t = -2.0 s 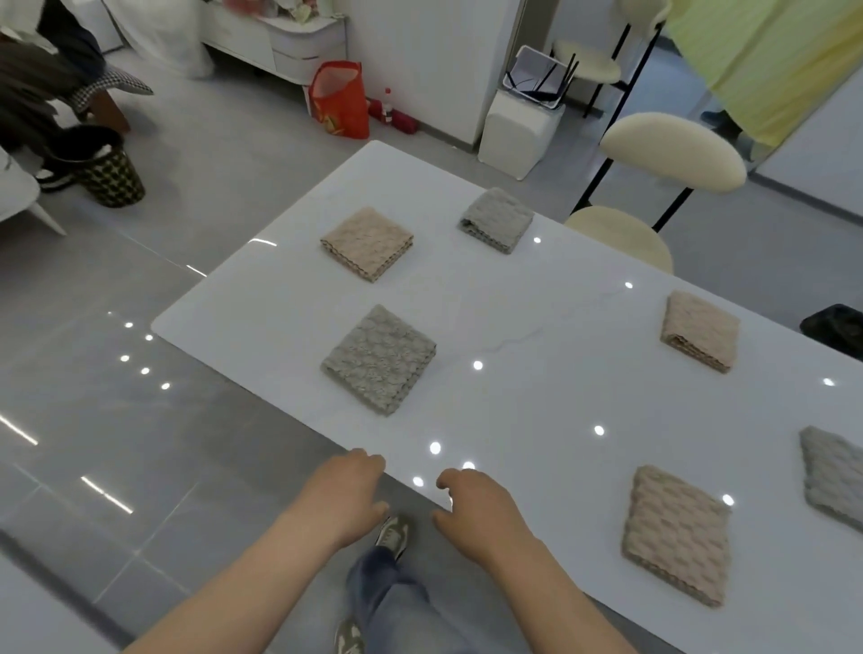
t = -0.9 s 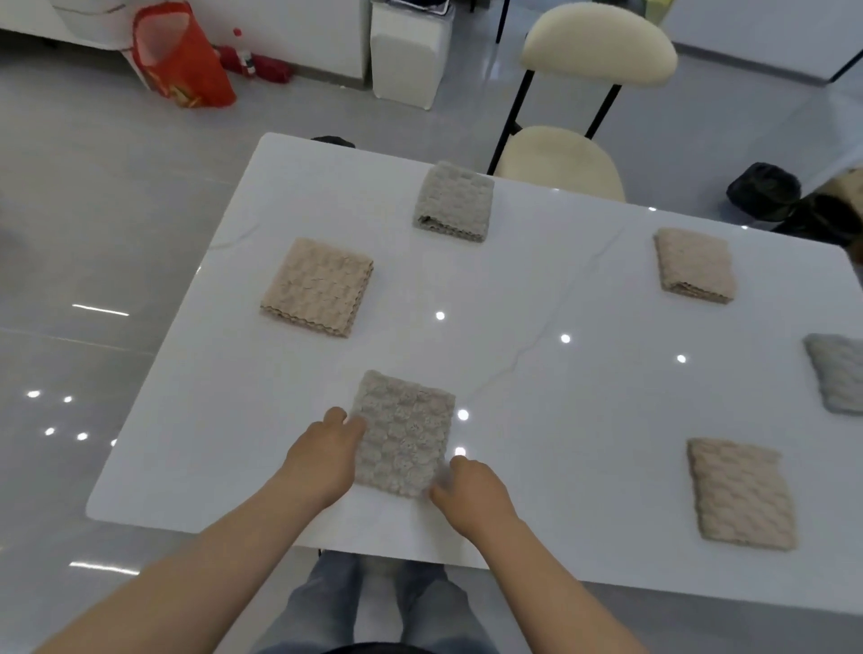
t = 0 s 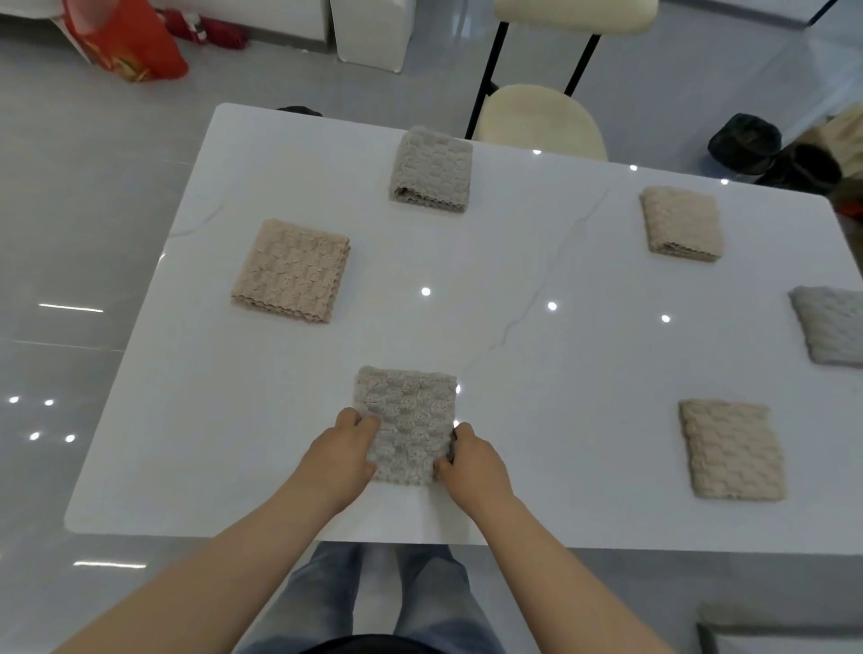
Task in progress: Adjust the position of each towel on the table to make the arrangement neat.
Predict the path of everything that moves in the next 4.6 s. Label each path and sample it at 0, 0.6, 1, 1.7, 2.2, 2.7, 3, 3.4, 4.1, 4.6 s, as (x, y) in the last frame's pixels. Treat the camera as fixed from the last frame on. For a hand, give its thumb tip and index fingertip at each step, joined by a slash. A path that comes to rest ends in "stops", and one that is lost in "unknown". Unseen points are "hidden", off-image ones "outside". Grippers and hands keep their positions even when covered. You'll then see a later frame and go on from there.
gray folded towel: (406, 425) (418, 427) (423, 433) stops
left hand: (375, 454)/(378, 412) (395, 464)/(393, 418) (399, 473)/(398, 428) (395, 478)/(395, 432) (405, 475)/(399, 429) (404, 462)/(395, 385) (405, 462)/(390, 387) (402, 465)/(388, 391) (401, 467)/(382, 391) (401, 456)/(389, 408)
right hand: (444, 454)/(449, 447) (461, 454)/(468, 445) (466, 464)/(472, 455) (460, 470)/(468, 464) (471, 459)/(474, 459) (476, 452)/(481, 414) (469, 449)/(470, 385) (462, 450)/(460, 388) (457, 450)/(456, 388) (485, 453)/(475, 424)

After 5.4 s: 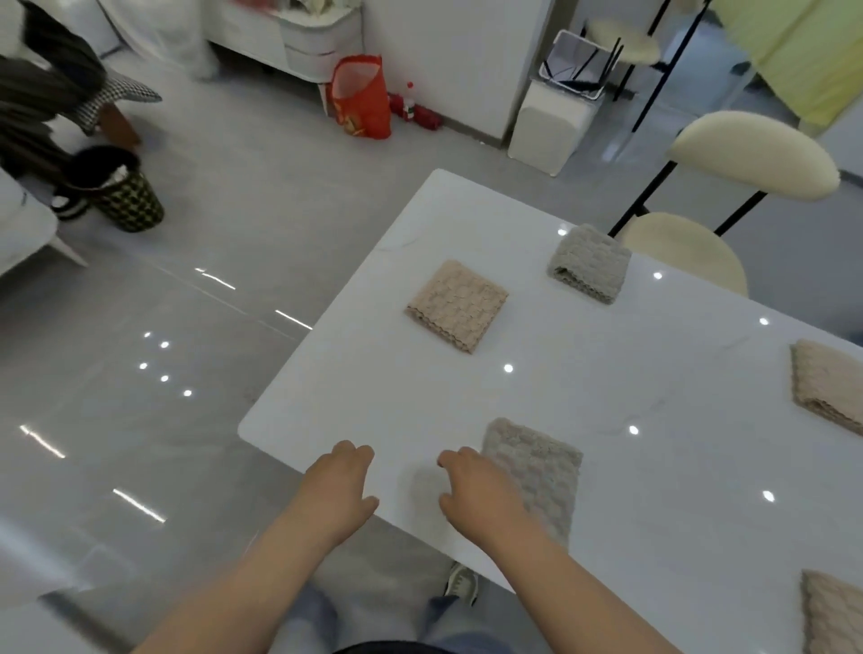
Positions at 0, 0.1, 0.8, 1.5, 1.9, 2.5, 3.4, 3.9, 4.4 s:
beige folded towel: (457, 305) (457, 305) (457, 305) (457, 305) (457, 305) (457, 305) (457, 304) (452, 306) (426, 297)
left hand: (377, 488)/(370, 453) (319, 480)/(321, 450) (211, 388)/(226, 368) (244, 274)/(263, 266) (273, 233)/(293, 232) (399, 216)/(414, 219) (450, 247)/(463, 265) (440, 256)/(448, 269) (422, 251)/(420, 258)
right hand: (454, 482)/(443, 463) (406, 478)/(400, 456) (297, 403)/(300, 388) (299, 311)/(308, 308) (306, 284)/(326, 284) (408, 272)/(419, 278) (427, 291)/(448, 315) (429, 296)/(455, 315) (401, 284)/(426, 304)

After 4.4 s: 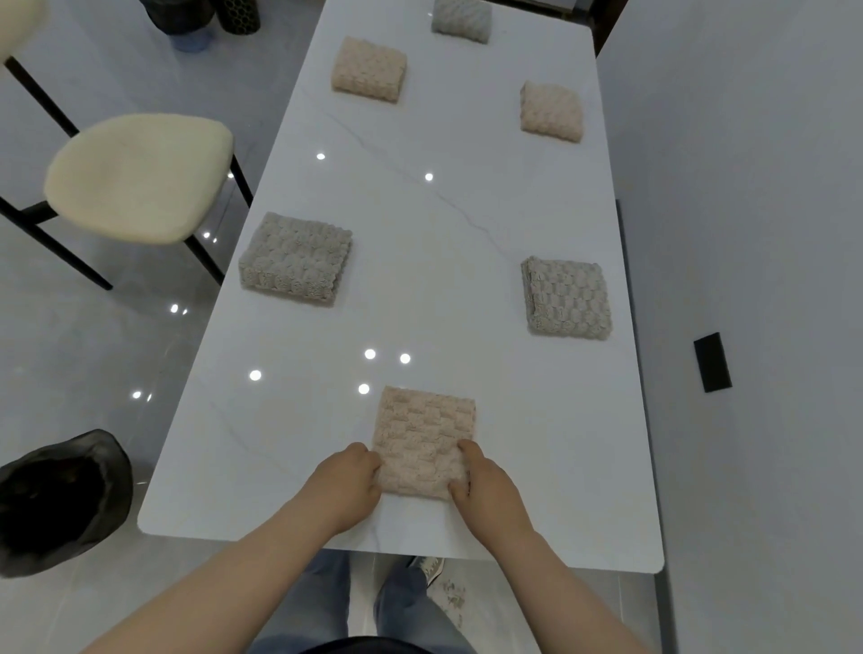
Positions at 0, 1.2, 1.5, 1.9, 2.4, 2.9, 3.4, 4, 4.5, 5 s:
left hand: (377, 469)/(375, 472) (385, 461)/(389, 431) (392, 462)/(395, 429) (395, 463)/(393, 425) (393, 463)/(391, 427) (390, 464)/(388, 429) (394, 473)/(393, 439) (387, 470)/(389, 438) (330, 495)/(315, 453) (137, 585)/(134, 548)
right hand: (452, 472)/(457, 432) (451, 475)/(460, 434) (461, 476)/(468, 433) (450, 471)/(464, 426) (448, 470)/(462, 423) (444, 472)/(458, 426) (447, 480)/(462, 432) (459, 473)/(463, 431) (388, 478)/(374, 450) (207, 533)/(199, 508)

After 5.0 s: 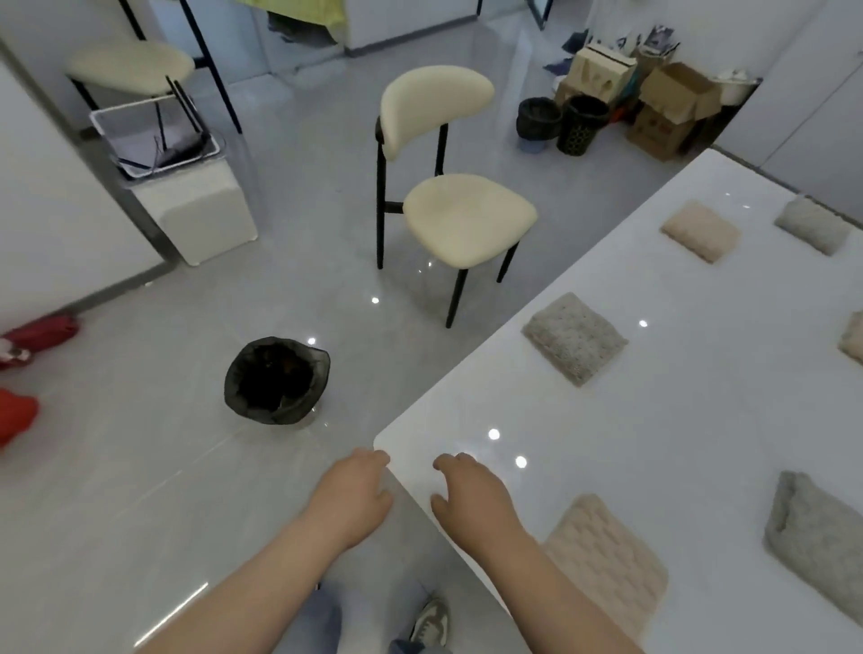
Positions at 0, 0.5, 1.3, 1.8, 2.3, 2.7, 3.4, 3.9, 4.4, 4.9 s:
gray folded towel: (574, 337) (574, 337) (574, 337) (574, 337) (574, 337) (575, 337) (572, 344) (589, 358) (604, 359) (601, 360)
left hand: (387, 482)/(388, 456) (286, 404)/(294, 385) (408, 280)/(416, 276) (475, 254)/(490, 258) (554, 262)/(562, 270) (572, 285)/(575, 297) (564, 293)/(576, 311) (593, 311)/(595, 319) (610, 304)/(614, 316) (578, 303)/(584, 318)
right hand: (440, 486)/(437, 463) (327, 410)/(336, 392) (435, 309)/(444, 304) (481, 298)/(487, 304) (559, 309)/(568, 315) (559, 322)/(578, 339) (552, 317)/(586, 347) (569, 329)/(605, 363) (585, 335)/(623, 371) (580, 333)/(620, 369)

